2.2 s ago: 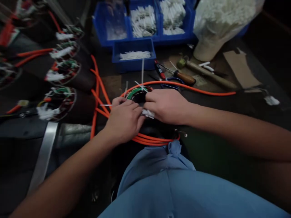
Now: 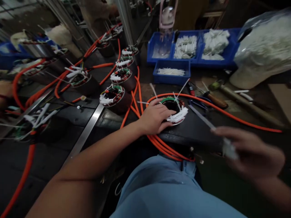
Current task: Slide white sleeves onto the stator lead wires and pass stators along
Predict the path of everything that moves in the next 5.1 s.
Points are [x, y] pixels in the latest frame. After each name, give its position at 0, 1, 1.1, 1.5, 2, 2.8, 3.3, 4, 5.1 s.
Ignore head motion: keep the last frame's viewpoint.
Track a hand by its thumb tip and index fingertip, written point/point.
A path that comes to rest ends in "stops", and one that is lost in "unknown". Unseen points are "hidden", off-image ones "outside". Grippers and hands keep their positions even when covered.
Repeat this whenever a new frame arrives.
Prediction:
stator with orange cable: [172, 111] [169, 111] [169, 110] [168, 109] [168, 108] [168, 109] [165, 106] [165, 106] [168, 116]
white cable tie: hidden [188, 134] [181, 124] [182, 124] [182, 124] [182, 124] [173, 126] [173, 127] [167, 111]
left hand: [174, 125]/[176, 115] [175, 123]/[178, 108] [176, 122]/[179, 104] [177, 121]/[182, 116] [178, 122]/[182, 116] [178, 121]/[182, 116] [175, 120]/[183, 114] [175, 119]/[171, 119] [169, 131]/[171, 114]

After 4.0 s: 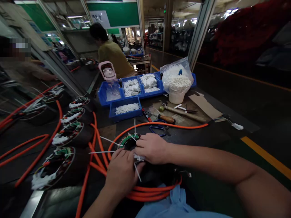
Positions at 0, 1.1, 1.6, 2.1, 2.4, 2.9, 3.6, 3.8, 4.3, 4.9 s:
stator with orange cable: [131, 146] [136, 155] [138, 153] [136, 154] [135, 157] [133, 159] stops
white cable tie: [137, 172] [128, 158] stops
blue-handled scissors: [157, 128] [158, 129] [164, 140] [176, 159] [166, 153] [169, 148] [161, 142] [151, 141] [152, 141] [161, 144]
bunch of white cable tie ends: hidden hidden hidden hidden hidden hidden [109, 138] [114, 138] [89, 143] [104, 162]
left hand: [139, 159]/[137, 160] [137, 178]/[133, 157] [137, 178]/[134, 156] [135, 160]/[135, 160] [140, 152]/[141, 151] [130, 146]/[130, 146] [111, 139]/[106, 127] [115, 140]/[117, 133] [94, 143]/[97, 134] [107, 159]/[113, 148]
right hand: [136, 157]/[139, 153] [165, 134]/[157, 125] unknown

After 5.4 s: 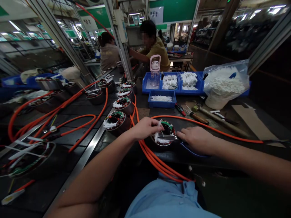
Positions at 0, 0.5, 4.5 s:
stator with orange cable: [164, 134] [164, 134] [154, 141]
blue-handled scissors: [182, 142] [181, 141] [179, 133]
left hand: [163, 129]/[164, 131] [159, 128]/[159, 131] [159, 137]/[160, 144]
right hand: [185, 138]/[179, 138] [184, 139]/[179, 138] [162, 66]/[160, 74]

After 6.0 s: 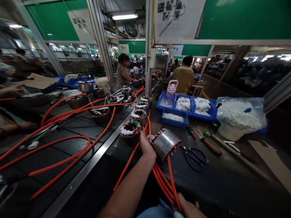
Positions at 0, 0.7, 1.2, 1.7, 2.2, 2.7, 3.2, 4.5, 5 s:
stator with orange cable: [165, 144] [166, 140] [162, 141] [162, 141] [162, 141] [162, 141] [162, 141] [161, 141] [148, 107]
red and green marker: [191, 132] [190, 131] [197, 150] [188, 158] [175, 133] [200, 155] [201, 164] [184, 132] [184, 132]
red marker cap: hidden hidden [181, 147] [169, 173] [165, 171] [165, 163] [181, 166] [179, 134] [179, 134]
left hand: [143, 130]/[156, 140] [172, 147]/[169, 149] [180, 155]/[178, 141] [174, 170]/[170, 178] [168, 168]/[171, 172] [168, 163]/[169, 163] [179, 162]/[181, 153] [167, 157]/[162, 148] [155, 106]/[149, 106]
right hand: outside/[169, 204] [194, 137]/[193, 134] [205, 156]/[201, 150] [183, 152]/[180, 159] [169, 131]/[167, 130] [195, 150]/[189, 150] [196, 154]/[190, 158] unknown

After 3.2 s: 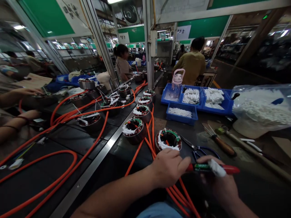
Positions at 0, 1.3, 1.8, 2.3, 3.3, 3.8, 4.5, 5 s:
stator with orange cable: [168, 142] [166, 142] [151, 103] [146, 94] [145, 97] stops
red and green marker: [214, 168] [192, 128] stops
red marker cap: [189, 168] [186, 132] stops
left hand: [187, 169]/[189, 158] [173, 160]/[167, 149] [158, 103]/[151, 102] [149, 98]/[148, 90] [76, 129]/[73, 127] [65, 126]/[62, 124] [23, 155]/[27, 148] outside/[0, 135]

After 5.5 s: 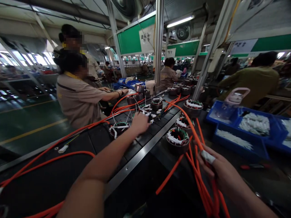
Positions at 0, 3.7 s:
stator with orange cable: [145, 116] [191, 158]
right hand: [200, 151]/[193, 147] outside/[273, 209]

